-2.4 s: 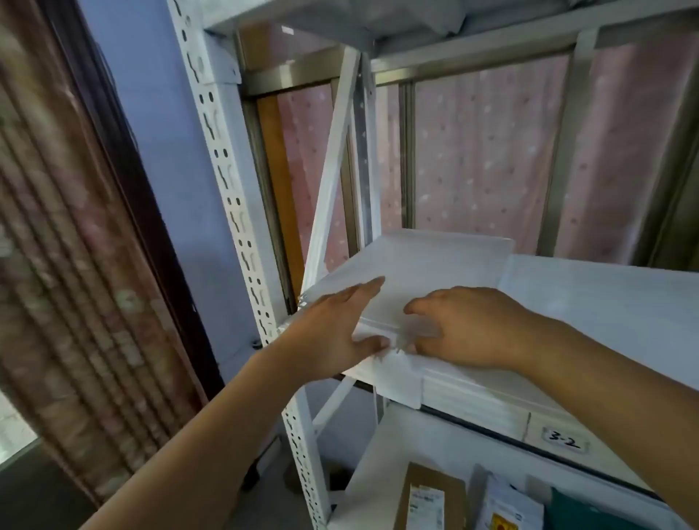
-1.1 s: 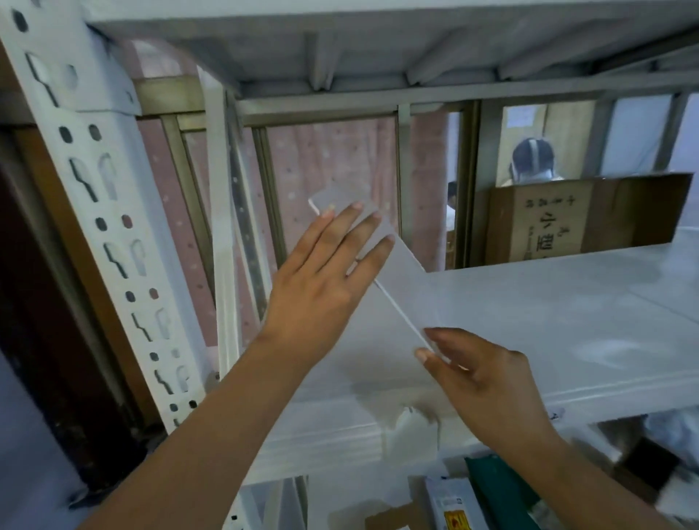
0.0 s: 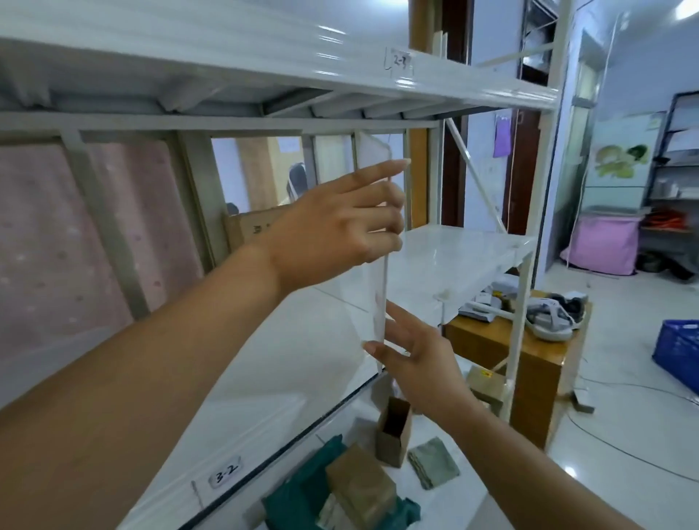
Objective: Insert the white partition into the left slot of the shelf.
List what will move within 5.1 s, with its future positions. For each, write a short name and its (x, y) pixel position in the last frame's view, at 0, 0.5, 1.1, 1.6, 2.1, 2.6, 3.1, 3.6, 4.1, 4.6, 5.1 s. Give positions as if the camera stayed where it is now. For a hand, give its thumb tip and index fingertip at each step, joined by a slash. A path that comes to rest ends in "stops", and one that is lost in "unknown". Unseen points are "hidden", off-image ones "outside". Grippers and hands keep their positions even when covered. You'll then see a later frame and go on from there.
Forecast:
translucent white partition panel: (369, 257) (476, 222) (513, 209) (515, 197) (525, 188) (515, 183) (520, 183) (528, 182) (523, 178) (519, 185) (510, 190)
left hand: (381, 225)/(391, 228) (502, 182)/(506, 192) (543, 189)/(543, 196) (540, 176)/(539, 181) (525, 176)/(528, 176) (511, 191)/(508, 187) (523, 186)/(516, 187) (520, 189)/(519, 191) (516, 199)/(515, 203) (512, 213)/(511, 219) (499, 221)/(495, 225)
right hand: (367, 342)/(374, 296) (481, 292)/(483, 253) (516, 267)/(518, 239) (520, 244)/(522, 220) (524, 230)/(523, 210) (519, 218)/(512, 200) (522, 220)/(508, 212) (511, 228)/(528, 234) (515, 239)/(525, 241) (514, 251)/(518, 245) (502, 258)/(504, 254)

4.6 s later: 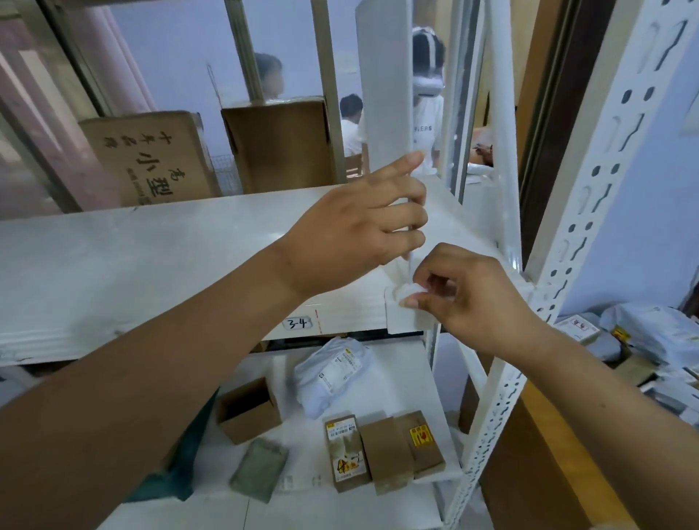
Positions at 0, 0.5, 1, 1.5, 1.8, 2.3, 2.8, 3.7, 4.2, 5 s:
translucent white partition panel: (388, 131) (311, 137) (311, 130) (317, 135) stops
white plastic partition clip: (407, 308) (325, 316) (323, 314) stops
left hand: (403, 209)/(405, 222) (306, 222)/(306, 229) (304, 262)/(317, 268) (219, 308)/(220, 275) (1, 403)/(3, 373) outside outside outside outside outside
right hand: (406, 300)/(422, 292) (317, 305)/(335, 298) (314, 310)/(332, 298) (237, 316)/(229, 290) (77, 385)/(36, 355) outside outside outside outside outside

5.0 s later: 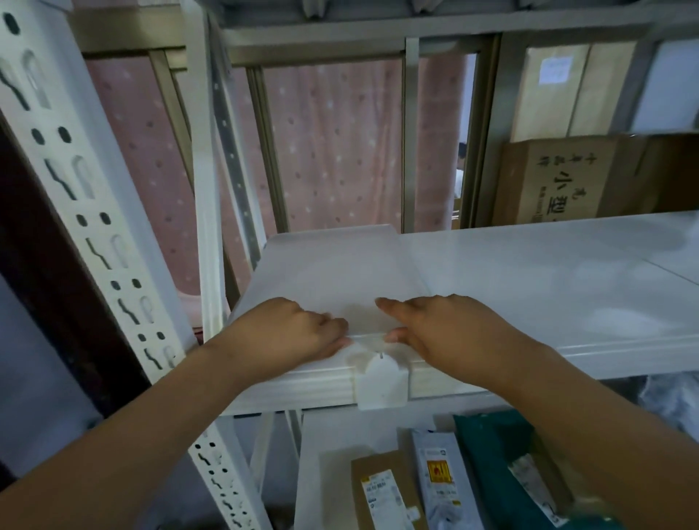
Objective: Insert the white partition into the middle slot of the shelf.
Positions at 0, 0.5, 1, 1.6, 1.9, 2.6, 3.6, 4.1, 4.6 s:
translucent white partition panel: (328, 284) (363, 219) (439, 205) (578, 189) outside outside outside outside outside
left hand: (345, 334)/(345, 317) (384, 242)/(377, 234) (465, 156)/(491, 168) (698, 141)/outside outside outside outside outside outside
right hand: (389, 334)/(375, 295) (423, 311)/(410, 285) (463, 294)/(450, 281) (614, 298)/(605, 276) outside outside outside outside outside

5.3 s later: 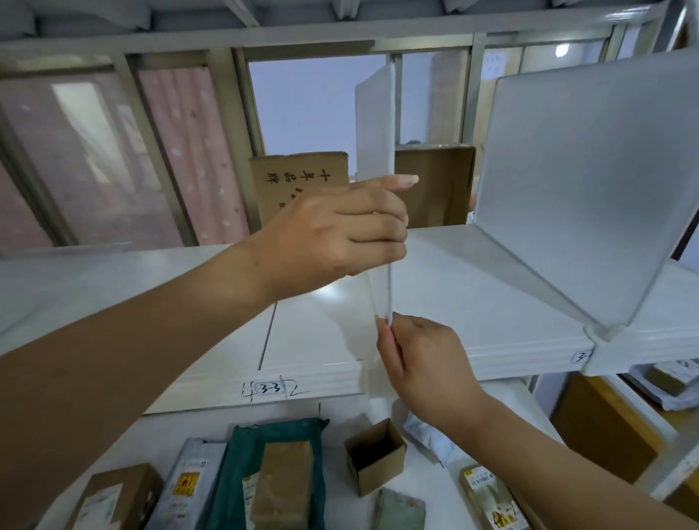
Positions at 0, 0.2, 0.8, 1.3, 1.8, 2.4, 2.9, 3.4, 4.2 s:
translucent white partition panel: (377, 191) (374, 193) (365, 192) (296, 191) (282, 196) (292, 191) stops
white plastic partition clip: (379, 374) (379, 374) (383, 373) (295, 380) (268, 386) (265, 387) hidden hidden hidden
left hand: (391, 216)/(386, 233) (387, 225)/(385, 241) (378, 288)/(378, 289) (277, 282)/(277, 294) (254, 291)/(259, 296) (255, 323)/(273, 305) (73, 350)/(66, 290) outside outside
right hand: (386, 321)/(400, 354) (380, 325)/(401, 354) (385, 361)/(399, 358) (294, 365)/(313, 366) (243, 364)/(283, 366) (252, 355)/(272, 342) (180, 364)/(175, 323) outside outside

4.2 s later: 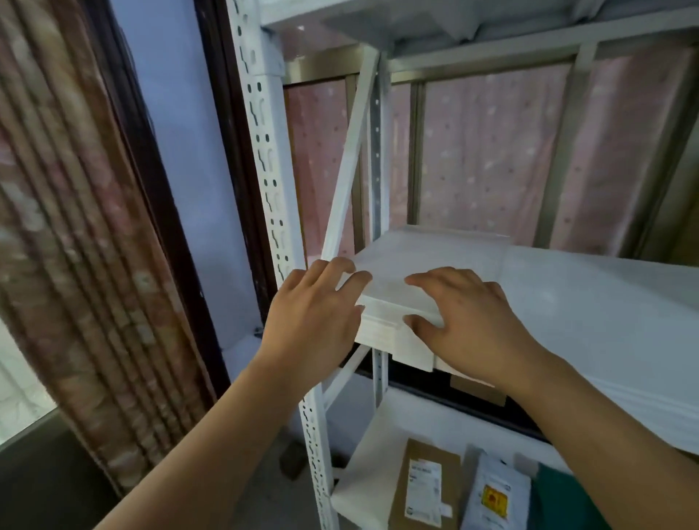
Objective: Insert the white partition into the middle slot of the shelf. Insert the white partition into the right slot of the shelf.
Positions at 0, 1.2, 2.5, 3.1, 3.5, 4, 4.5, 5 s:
translucent white partition panel: (426, 268) (414, 271) (449, 217) (465, 209) (458, 186) (456, 185) (457, 186) (448, 183)
left hand: (355, 308)/(361, 274) (390, 301)/(409, 278) (414, 206)/(423, 207) (443, 173)/(451, 182) (433, 162)/(438, 167) (426, 196)/(431, 195) (423, 205)/(428, 211) (409, 213)/(416, 222)
right hand: (409, 313)/(407, 273) (424, 313)/(436, 290) (426, 286)/(450, 267) (416, 292)/(423, 262) (401, 281)/(415, 250) (399, 272)/(418, 297) (416, 281)/(422, 314) (417, 288)/(420, 315)

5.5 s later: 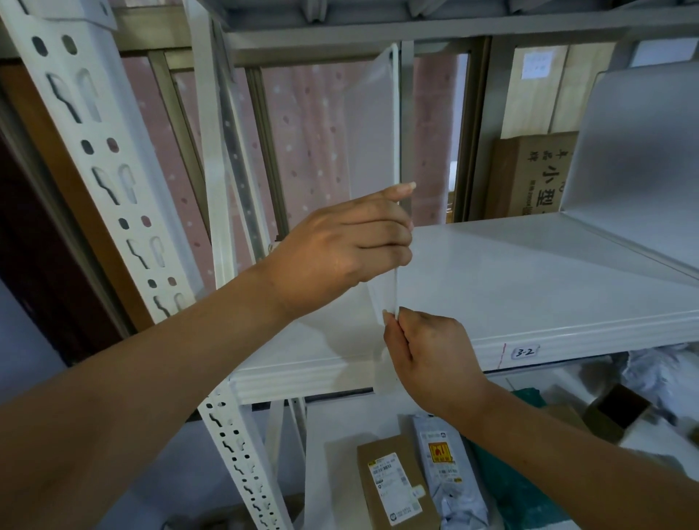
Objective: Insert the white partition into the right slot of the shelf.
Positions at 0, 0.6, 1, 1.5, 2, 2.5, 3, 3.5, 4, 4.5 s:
translucent white partition panel: (375, 186) (376, 193) (377, 188) (376, 192) (378, 193) (412, 181) (486, 174) (480, 171) (495, 173) (507, 180)
white plastic partition clip: (386, 372) (386, 372) (386, 372) (388, 371) (398, 362) (432, 355) (504, 343) (509, 343) (525, 349) (531, 352)
left hand: (394, 233)/(397, 244) (388, 217)/(391, 232) (391, 216)/(394, 230) (391, 271)/(394, 287) (387, 276)/(397, 289) (418, 270)/(437, 281) (518, 266)/(522, 282) (515, 271)/(525, 280) (505, 275)/(516, 283) (510, 282)/(510, 292)
right hand: (392, 314)/(406, 346) (380, 269)/(422, 308) (390, 275)/(403, 316) (365, 340)/(399, 329) (382, 348)/(422, 298) (418, 337)/(484, 277) (485, 325)/(530, 269) (489, 326)/(512, 294) (504, 340)/(516, 304) (498, 336)/(521, 328)

